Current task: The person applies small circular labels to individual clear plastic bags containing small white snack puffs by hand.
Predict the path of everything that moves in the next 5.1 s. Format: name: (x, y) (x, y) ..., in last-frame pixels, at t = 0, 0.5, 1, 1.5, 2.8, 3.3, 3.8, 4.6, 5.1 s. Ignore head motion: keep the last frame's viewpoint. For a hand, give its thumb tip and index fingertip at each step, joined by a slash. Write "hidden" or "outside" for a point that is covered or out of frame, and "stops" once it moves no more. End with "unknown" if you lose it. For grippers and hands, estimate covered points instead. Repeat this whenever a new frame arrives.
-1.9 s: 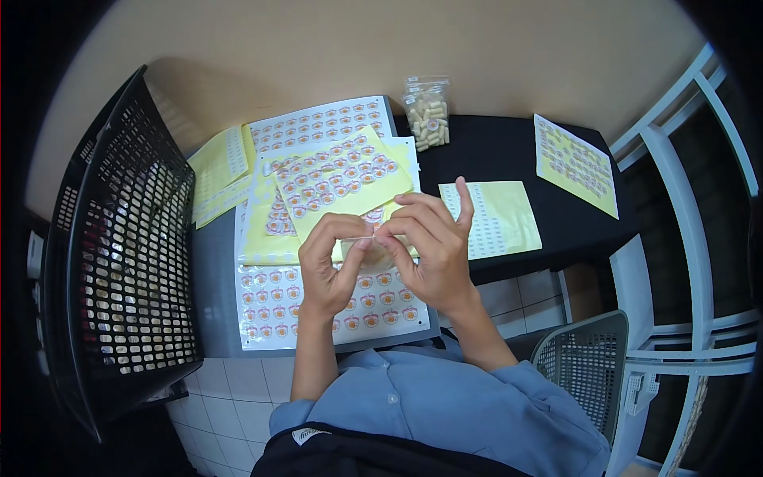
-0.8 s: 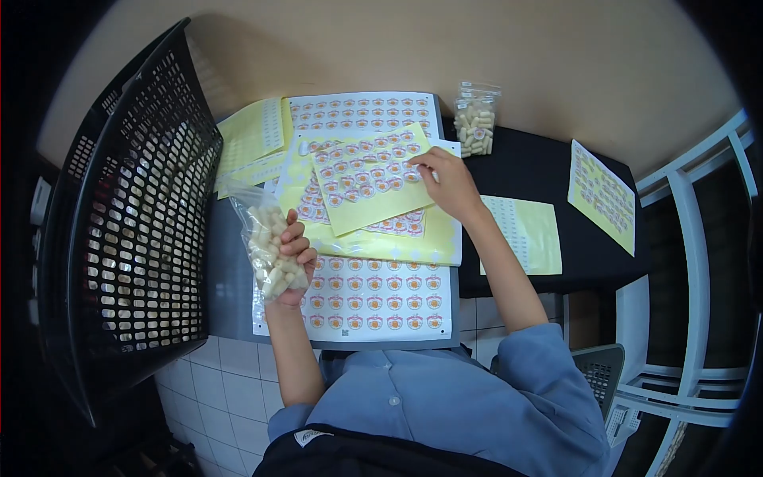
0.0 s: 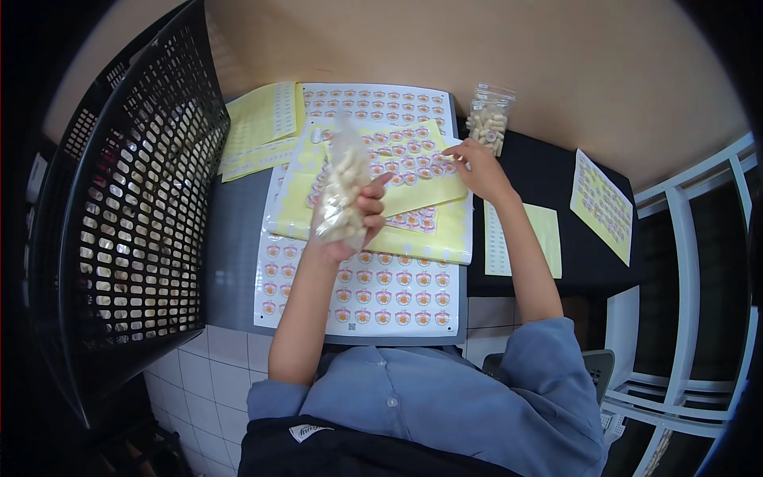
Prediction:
clear bag of white snack puffs: (342, 188) (398, 173) (395, 176) (393, 176) (406, 193) (408, 205) (402, 199) (439, 201) (465, 204)
yellow sheet of round stickers: (396, 167) (383, 168) (380, 167) (376, 169) (367, 169) stops
round pink and orange sticker: hidden hidden hidden hidden (424, 196) (429, 215) (418, 215) (440, 224) (465, 228)
left hand: (338, 170)/(388, 174) (394, 155)/(413, 166) (391, 156)/(417, 173) (387, 155)/(418, 172) (414, 209)/(396, 166) (414, 225)/(405, 181) (416, 229)/(397, 176) (434, 210)/(423, 182) (462, 212)/(450, 189)
right hand: (461, 162)/(448, 155) (446, 168)/(443, 165) (441, 169)/(442, 167) (441, 167)/(443, 163) (439, 187)/(445, 182) (431, 204)/(433, 200) (429, 207)/(429, 194) (454, 224)/(497, 182) (473, 228)/(513, 186)

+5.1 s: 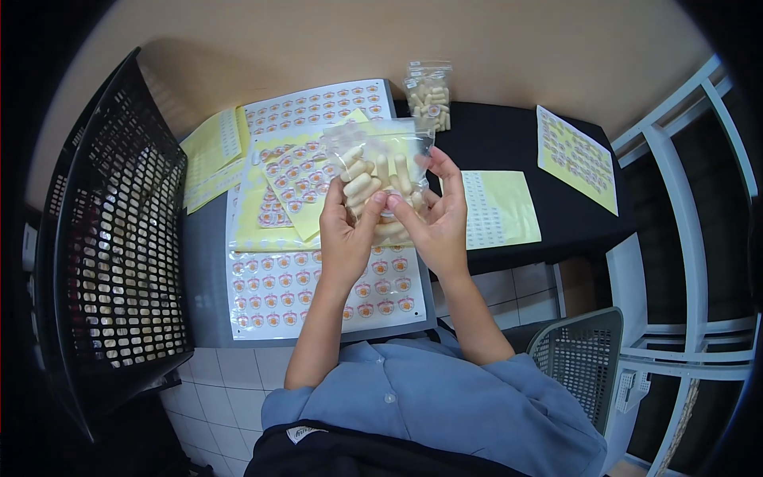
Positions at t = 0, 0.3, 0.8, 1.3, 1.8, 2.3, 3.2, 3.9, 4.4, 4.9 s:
clear bag of white snack puffs: (381, 181) (394, 183) (393, 189) (380, 193) (379, 196) (361, 208) (362, 206) (380, 189) (468, 123) (430, 113)
round pink and orange sticker: (387, 205) (401, 201) (390, 203) (377, 208) (389, 216) hidden hidden (397, 215) (468, 135) (435, 122)
small white rectangular label: hidden hidden hidden hidden (500, 183) (359, 190) (351, 188) (347, 172) (460, 95) (410, 84)
left hand: (377, 190)/(365, 170) (391, 191)/(378, 174) (406, 201)/(378, 177) (393, 205)/(366, 181) (381, 207)/(365, 183) (385, 225)/(351, 183) (387, 229)/(351, 182) (395, 211)/(351, 166) (378, 193)/(336, 154) (339, 207)/(307, 181)
right hand: (394, 203)/(433, 150) (421, 211)/(456, 159) (497, 214)/(507, 202) (497, 214)/(502, 207) (502, 190)/(502, 188) (368, 194)/(372, 189) (364, 185)/(385, 174) (409, 215)/(424, 170) (469, 146)/(479, 131) (440, 130)/(448, 116)

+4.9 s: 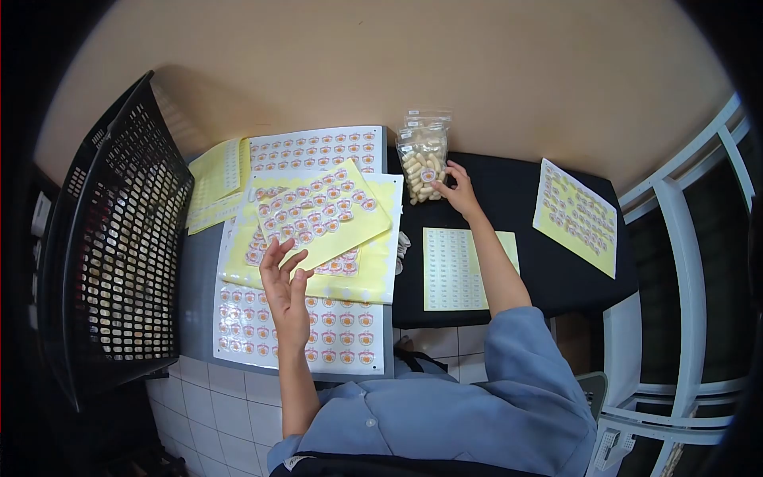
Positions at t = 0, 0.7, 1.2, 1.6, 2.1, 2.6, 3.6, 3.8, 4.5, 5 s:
clear bag of white snack puffs: hidden hidden hidden hidden hidden (90, 326) (215, 238) (251, 275) (285, 302) (269, 298)
round pink and orange sticker: (428, 175) (435, 176) hidden hidden hidden hidden hidden hidden (387, 192) (387, 192)
left hand: (300, 270)/(277, 240) (286, 273)/(271, 246) (161, 420)/(156, 395) (121, 451)/(110, 437) (134, 467)/(127, 461) (127, 459)/(121, 446) (181, 305)/(179, 258) (244, 280)/(236, 239) (284, 280)/(271, 250) (269, 287)/(250, 260)
right hand: (431, 184)/(442, 169) (437, 186)/(448, 172) (417, 85)/(417, 74) unknown

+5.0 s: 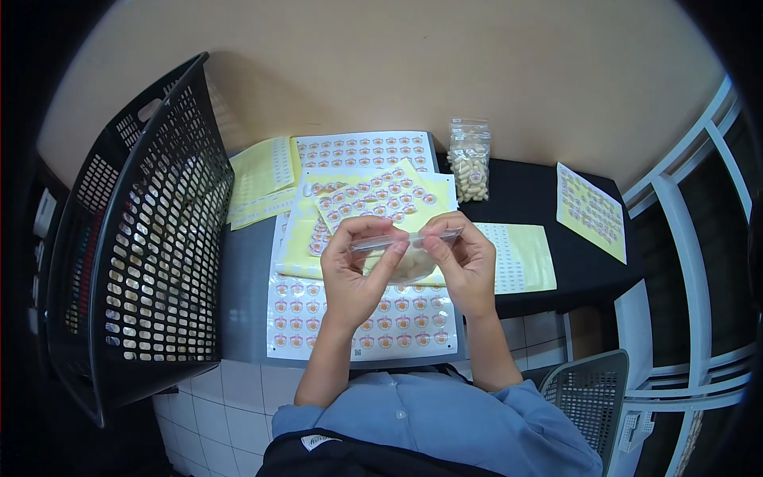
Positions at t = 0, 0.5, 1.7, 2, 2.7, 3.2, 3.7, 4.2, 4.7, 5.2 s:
clear bag of white snack puffs: (403, 259) (419, 267) (401, 281) (402, 278) (417, 261) (408, 259) (415, 255) (428, 256) (430, 258) (437, 255)
left hand: (403, 248)/(385, 222) (416, 253)/(396, 227) (402, 257)/(353, 211) (396, 255)/(348, 211) (390, 241)/(348, 199) (382, 237)/(342, 197) (426, 239)/(353, 168) (423, 234)/(359, 173) (400, 231)/(359, 177) (415, 247)/(381, 189)
right hand: (424, 244)/(427, 235) (429, 251)/(433, 244) (410, 256)/(411, 252) (419, 251)/(418, 249) (457, 234)/(453, 232) (440, 240)/(443, 236) (445, 239)/(446, 233) (461, 239)/(465, 234) (467, 239)/(466, 232) (475, 239)/(485, 221)

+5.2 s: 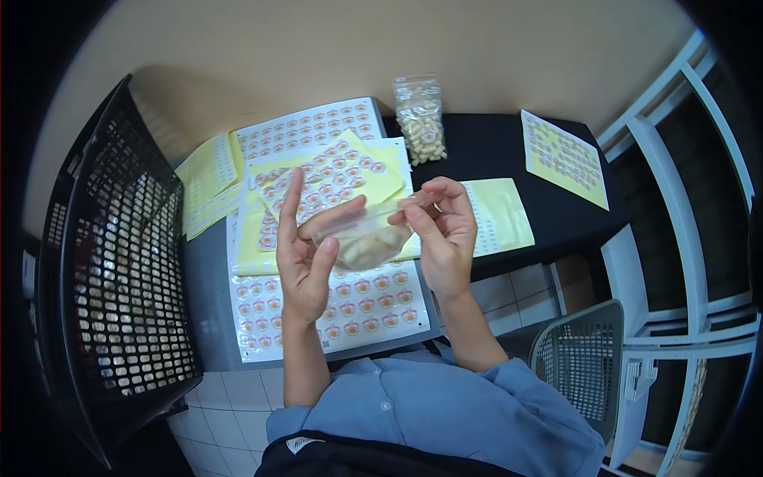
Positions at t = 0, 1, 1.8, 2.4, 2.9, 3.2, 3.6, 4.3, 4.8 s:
clear bag of white snack puffs: (368, 237) (341, 236) (329, 234) (324, 232) (330, 233) (334, 230) (334, 248) (238, 301) (270, 316)
small white rectangular label: hidden hidden (444, 196) (303, 232) (301, 231) (303, 230) (297, 255) hidden hidden
left hand: (339, 234)/(293, 175) (311, 239)/(322, 223) (324, 243)/(310, 215) (329, 249)/(310, 210) (311, 248)/(311, 211) (315, 246)/(312, 209) (305, 258)/(315, 229) (189, 300)/(195, 286) (232, 280)/(242, 272)
right hand: (412, 211)/(423, 187) (490, 227)/(497, 215) (447, 199)/(445, 194) (313, 232)/(317, 226) (311, 230)/(315, 223) (310, 231)/(317, 221) (307, 249)/(332, 232) (390, 188)/(388, 182) (380, 162)/(369, 157)

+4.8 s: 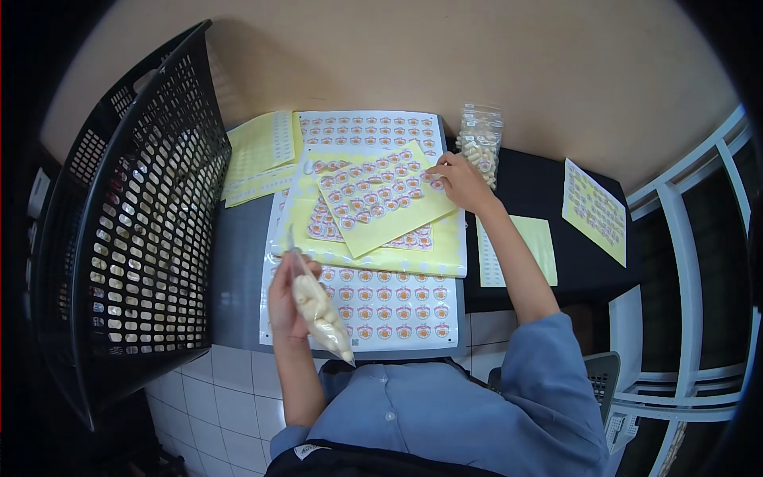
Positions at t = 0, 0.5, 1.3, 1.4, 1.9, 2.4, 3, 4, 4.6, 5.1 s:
clear bag of white snack puffs: (316, 304) (345, 279) (349, 272) (353, 273) (386, 227) (404, 220) (402, 229) (413, 223) (424, 232) (429, 231)
yellow sheet of round stickers: (386, 197) (385, 196) (385, 196) (386, 196) (354, 191) stops
round pink and orange sticker: hidden hidden (431, 175) (434, 172) (453, 160) (458, 210) (422, 237) (428, 241) (431, 255) (434, 252)
small white rectangular label: hidden hidden hidden hidden hidden hidden (383, 179) (373, 198) (381, 206) (391, 203)
left hand: (284, 259)/(297, 253) (325, 242)/(342, 237) (329, 245)/(348, 230) (331, 245)/(351, 230) (336, 209)/(353, 194) (409, 249)/(393, 213) (413, 253)/(400, 220) (421, 247)/(406, 217) (420, 236)/(411, 214) (442, 258)/(412, 211)
right hand: (443, 180)/(433, 173) (435, 187)/(432, 180) (441, 175)/(440, 177) (440, 171)/(440, 172) (407, 247)/(444, 176) (476, 211)/(471, 209) (440, 226)/(437, 213) (432, 247)/(471, 197) (446, 253)/(477, 204) (449, 244)/(477, 204)

